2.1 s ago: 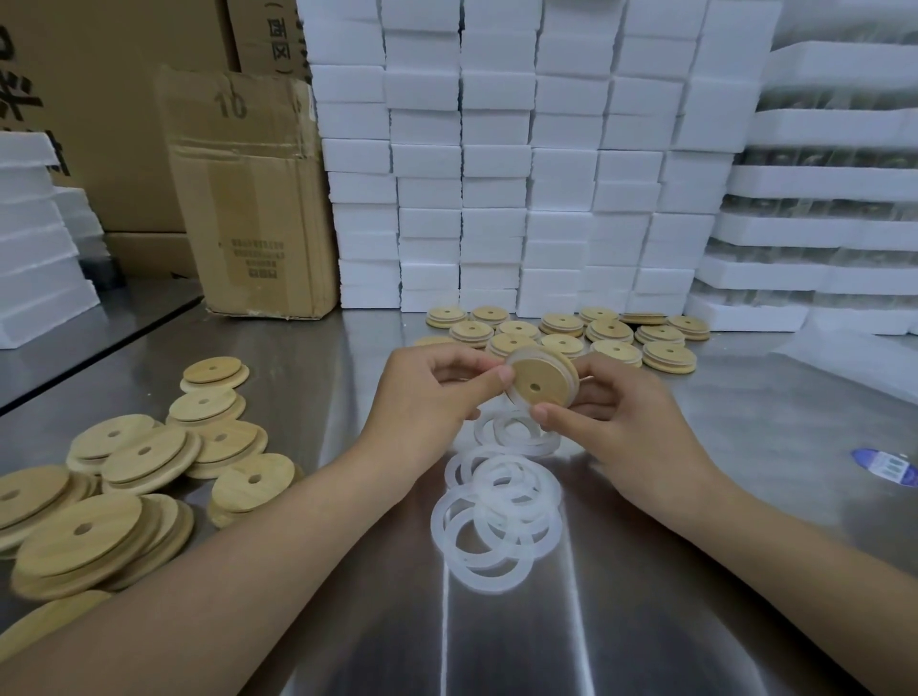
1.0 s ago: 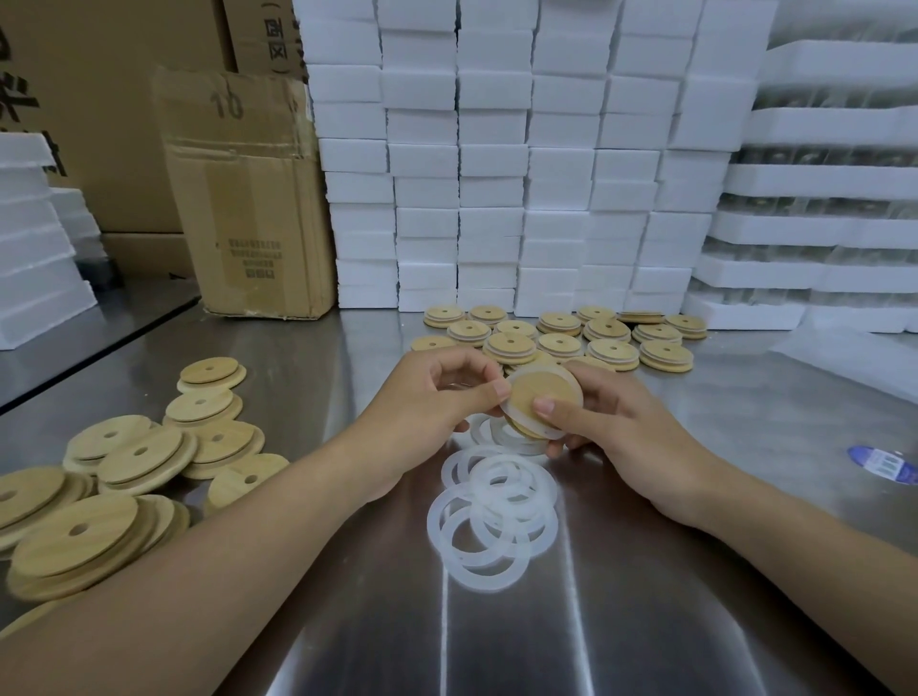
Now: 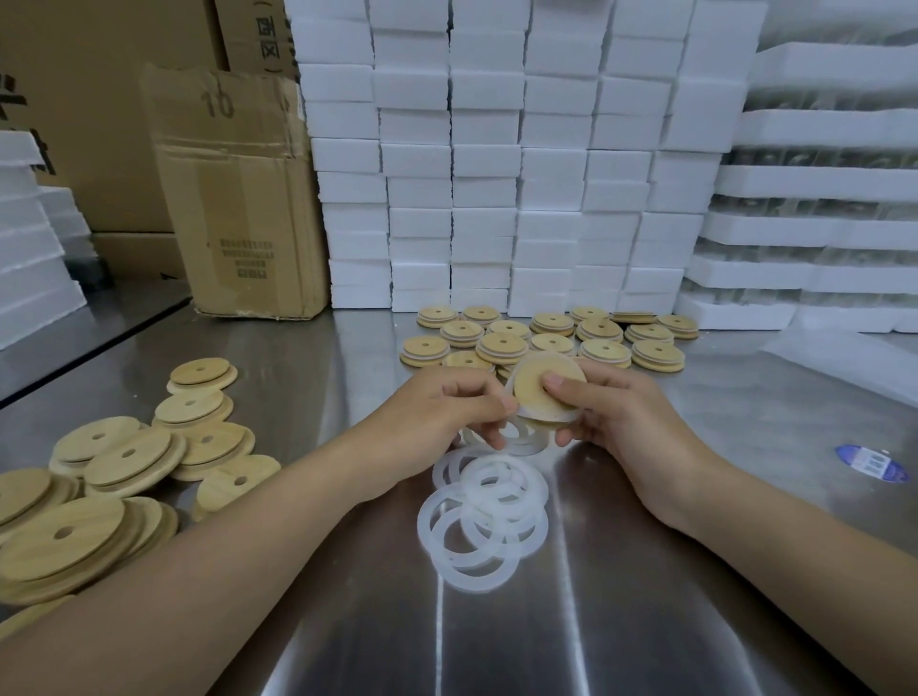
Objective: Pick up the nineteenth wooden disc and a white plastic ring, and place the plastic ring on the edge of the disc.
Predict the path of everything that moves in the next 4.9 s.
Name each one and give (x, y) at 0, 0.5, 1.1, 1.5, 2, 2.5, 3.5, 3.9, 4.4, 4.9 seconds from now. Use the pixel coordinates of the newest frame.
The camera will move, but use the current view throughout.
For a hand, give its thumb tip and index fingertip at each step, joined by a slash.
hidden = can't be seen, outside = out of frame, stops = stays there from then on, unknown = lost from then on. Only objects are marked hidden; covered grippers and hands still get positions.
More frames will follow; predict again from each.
wooden disc with center hole: (548, 387) (538, 387) (552, 384) (547, 388) (544, 388) (544, 386) (560, 372) (549, 375) (543, 374) (555, 368)
white plastic ring: (546, 389) (537, 388) (549, 388) (546, 389) (542, 390) (543, 388) (560, 372) (550, 375) (543, 374) (555, 368)
left hand: (509, 404)/(497, 429) (515, 401)/(519, 430) (530, 413)/(530, 435) (514, 402)/(515, 422) (508, 399)/(503, 417) (510, 408)/(514, 421) (503, 390)/(520, 357) (510, 391)/(511, 390) (528, 401)/(517, 421) (515, 395)/(520, 370)
right hand: (547, 380)/(529, 385) (536, 387)/(525, 377) (551, 373)/(535, 380) (543, 380)/(528, 375) (533, 381)/(525, 370) (534, 379)/(531, 368) (550, 365)/(547, 362) (545, 373)/(542, 369) (532, 381)/(534, 373) (537, 374)/(543, 361)

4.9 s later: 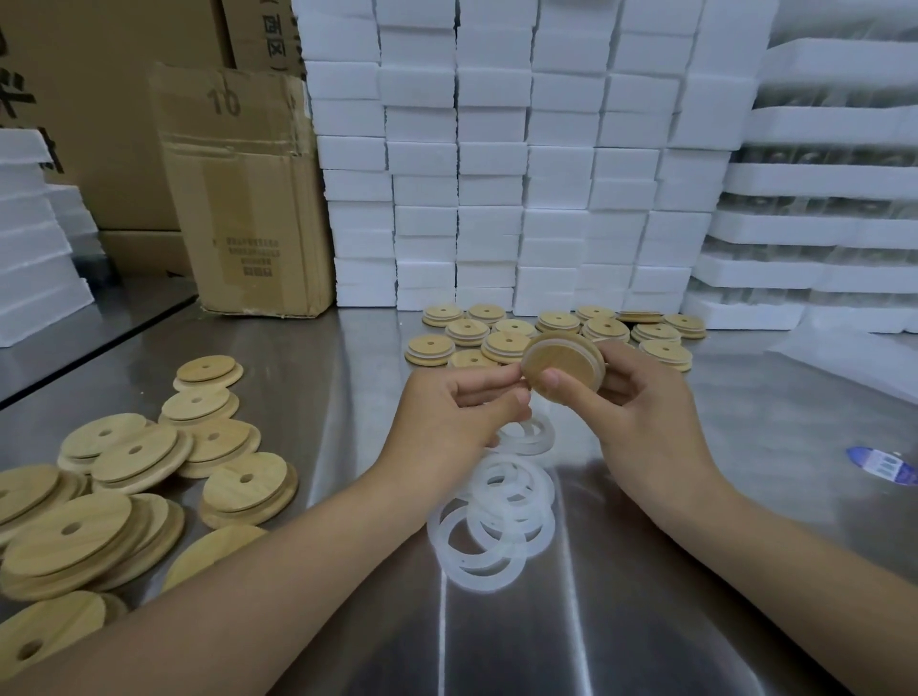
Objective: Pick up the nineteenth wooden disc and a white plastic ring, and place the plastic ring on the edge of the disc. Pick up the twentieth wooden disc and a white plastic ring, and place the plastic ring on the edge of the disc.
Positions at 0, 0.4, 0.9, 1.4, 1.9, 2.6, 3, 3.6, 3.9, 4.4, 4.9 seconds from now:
wooden disc with center hole: (562, 367) (557, 368) (548, 382) (579, 404) (524, 382) stops
white plastic ring: (562, 367) (557, 368) (549, 382) (579, 404) (525, 383) (525, 383) (525, 383) (525, 383) (525, 383) hidden hidden
wooden disc with center hole: (248, 488) (248, 488) (248, 488) (248, 488) (248, 488) (297, 456) (359, 423) (484, 352) (489, 372) (506, 382) (525, 400)
left hand: (521, 394)/(526, 369) (517, 385)/(517, 379) (506, 396)/(509, 399) (482, 353)/(489, 358) (292, 494)/(326, 435) (351, 436)/(371, 402) (387, 439)/(385, 399) (469, 314)/(488, 346) (479, 344)/(494, 362) (486, 363)/(490, 397) (520, 392)/(531, 373)
right hand: (544, 373)/(550, 360) (546, 372)/(546, 360) (544, 377)/(535, 365) (574, 394)/(593, 399) (554, 416)/(549, 395) (537, 435)/(552, 443) (543, 446)/(554, 451) (539, 452)/(547, 455) (529, 451)/(540, 453) (547, 389)/(542, 388) (558, 374)/(551, 377)

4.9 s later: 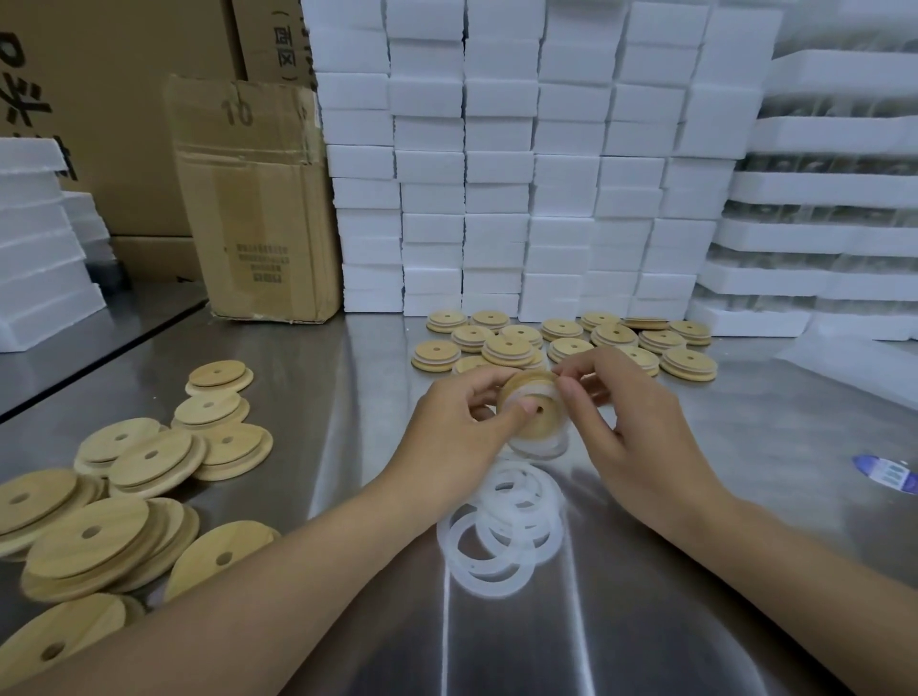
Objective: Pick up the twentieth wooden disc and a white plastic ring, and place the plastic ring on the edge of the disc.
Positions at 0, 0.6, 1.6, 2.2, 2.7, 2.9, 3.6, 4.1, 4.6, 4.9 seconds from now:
left hand: (528, 399)/(538, 381) (522, 389)/(541, 382) (503, 405)/(504, 408) (502, 406)/(501, 407) (502, 415)/(496, 422) (502, 424)/(495, 434) (498, 410)/(492, 420) (495, 409)/(489, 417) (493, 419)/(487, 428) (499, 419)/(491, 425)
right hand: (565, 381)/(559, 384) (549, 398)/(552, 392) (561, 398)/(563, 408) (566, 397)/(565, 403) (562, 406)/(567, 415) (564, 410)/(567, 423) (563, 412)/(564, 422) (561, 411)/(564, 423) (557, 415)/(558, 427) (557, 412)/(556, 423)

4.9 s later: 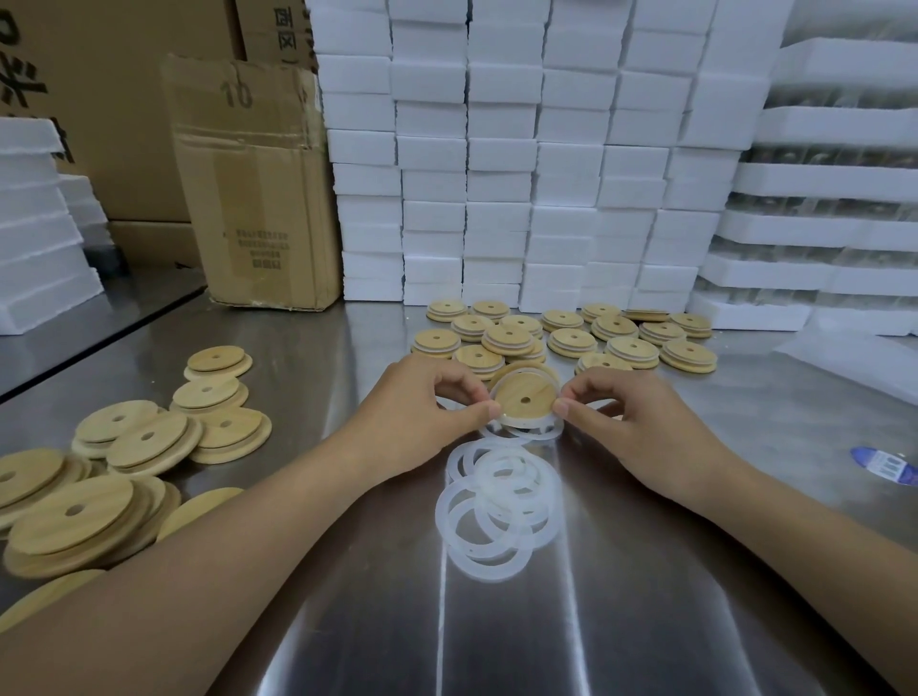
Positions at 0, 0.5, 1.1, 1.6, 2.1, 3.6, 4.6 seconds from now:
wooden disc with center hole: (525, 397) (523, 398) (525, 399) (526, 402) (503, 395) (483, 374) (486, 379)
white plastic ring: (525, 396) (523, 398) (524, 400) (526, 403) (503, 395) (485, 376) (487, 380)
left hand: (499, 407)/(490, 412) (498, 412)/(487, 416) (491, 418)/(484, 423) (498, 422)/(487, 422) (505, 423)/(515, 381) (490, 368)/(492, 354) (493, 373)/(481, 354)
right hand: (557, 400)/(555, 411) (554, 404)/(557, 415) (553, 416)/(557, 426) (555, 417)/(560, 428) (540, 389)/(538, 397) (524, 391)/(518, 415) (518, 400)/(517, 419)

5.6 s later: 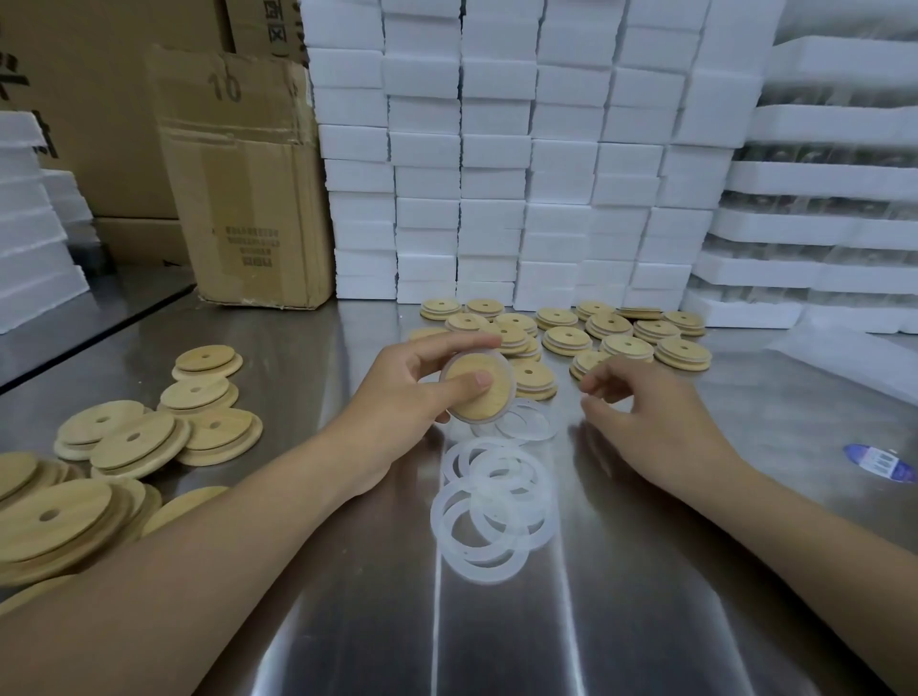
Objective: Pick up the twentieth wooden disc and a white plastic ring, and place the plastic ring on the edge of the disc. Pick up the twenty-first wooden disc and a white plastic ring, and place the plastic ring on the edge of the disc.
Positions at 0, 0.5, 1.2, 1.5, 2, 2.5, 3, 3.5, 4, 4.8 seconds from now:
wooden disc with center hole: (478, 385) (488, 393) (589, 361) (574, 357) stops
white plastic ring: (478, 385) (488, 393) (589, 363) (575, 359) stops
wooden disc with center hole: (219, 435) (219, 435) (219, 435) (219, 435) (219, 435) (223, 437) (371, 427) (455, 356) (512, 390) (522, 405)
white plastic ring: (525, 420) (525, 420) (525, 420) (525, 420) (525, 420) (524, 419) (534, 404) (525, 415) (525, 403) (523, 402)
left hand: (484, 373)/(494, 335) (495, 391)/(507, 365) (491, 359)/(486, 331) (472, 374)/(479, 341) (317, 388)/(328, 363) (220, 449)/(271, 404) (379, 455)/(381, 408) (485, 393)/(477, 324) (507, 347)/(526, 348) (508, 384)/(525, 363)
right hand: (586, 401)/(580, 396) (518, 413)/(531, 417) (569, 379)/(599, 331) (597, 384)/(629, 322) (573, 407)/(563, 396) (544, 434)/(538, 430) (561, 395)/(557, 404) (559, 394)/(554, 398) (555, 375)/(554, 385) (544, 373)/(544, 380)

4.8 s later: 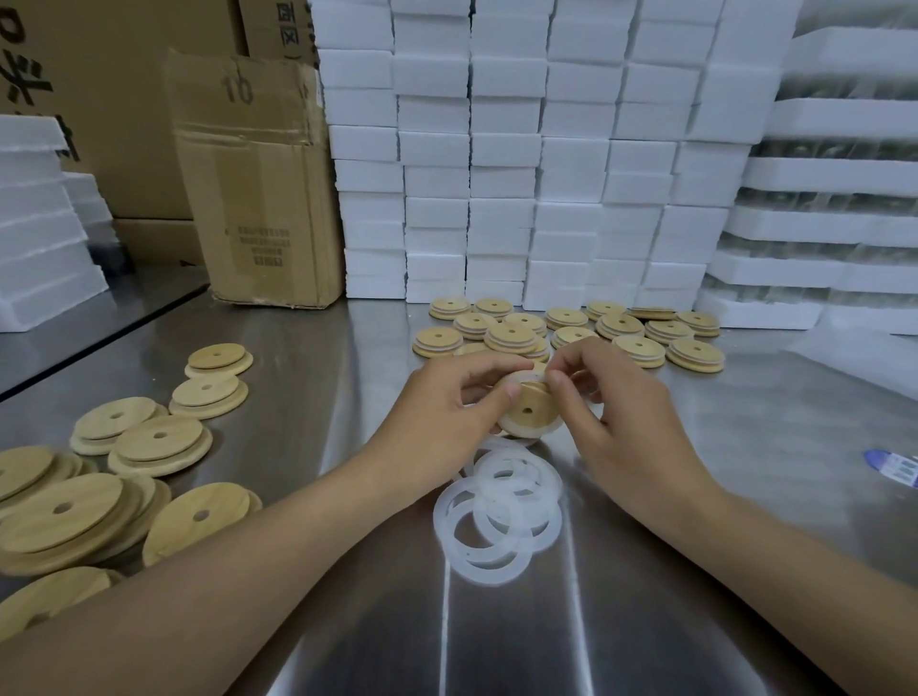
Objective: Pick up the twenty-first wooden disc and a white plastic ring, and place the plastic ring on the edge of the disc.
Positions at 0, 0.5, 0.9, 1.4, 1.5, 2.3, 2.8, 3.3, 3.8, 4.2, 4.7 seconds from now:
wooden disc with center hole: (526, 406) (526, 404) (523, 401) (521, 401) (522, 401) (520, 402) (519, 402) (522, 397) (520, 398) (521, 401) (523, 357)
white plastic ring: (528, 403) (525, 402) (521, 404) (520, 403) (521, 401) (518, 402) (519, 401) (521, 397) (519, 397) (520, 403) (523, 360)
left hand: (514, 384)/(532, 364) (502, 388)/(500, 384) (496, 384)/(497, 389) (499, 389)/(490, 391) (498, 398)/(485, 394) (490, 409)/(478, 407) (485, 417)/(478, 411) (489, 413)/(478, 405) (484, 421)/(475, 415) (489, 425)/(479, 419) (502, 379)/(490, 367)
right hand: (551, 374)/(550, 381) (553, 382)/(555, 386) (554, 380)/(554, 392) (553, 383)/(555, 396) (552, 389)/(555, 398) (554, 409)/(555, 414) (550, 420)/(550, 426) (548, 415)/(558, 428) (548, 417)/(554, 431) (544, 427)/(558, 439) (550, 380)/(554, 391)

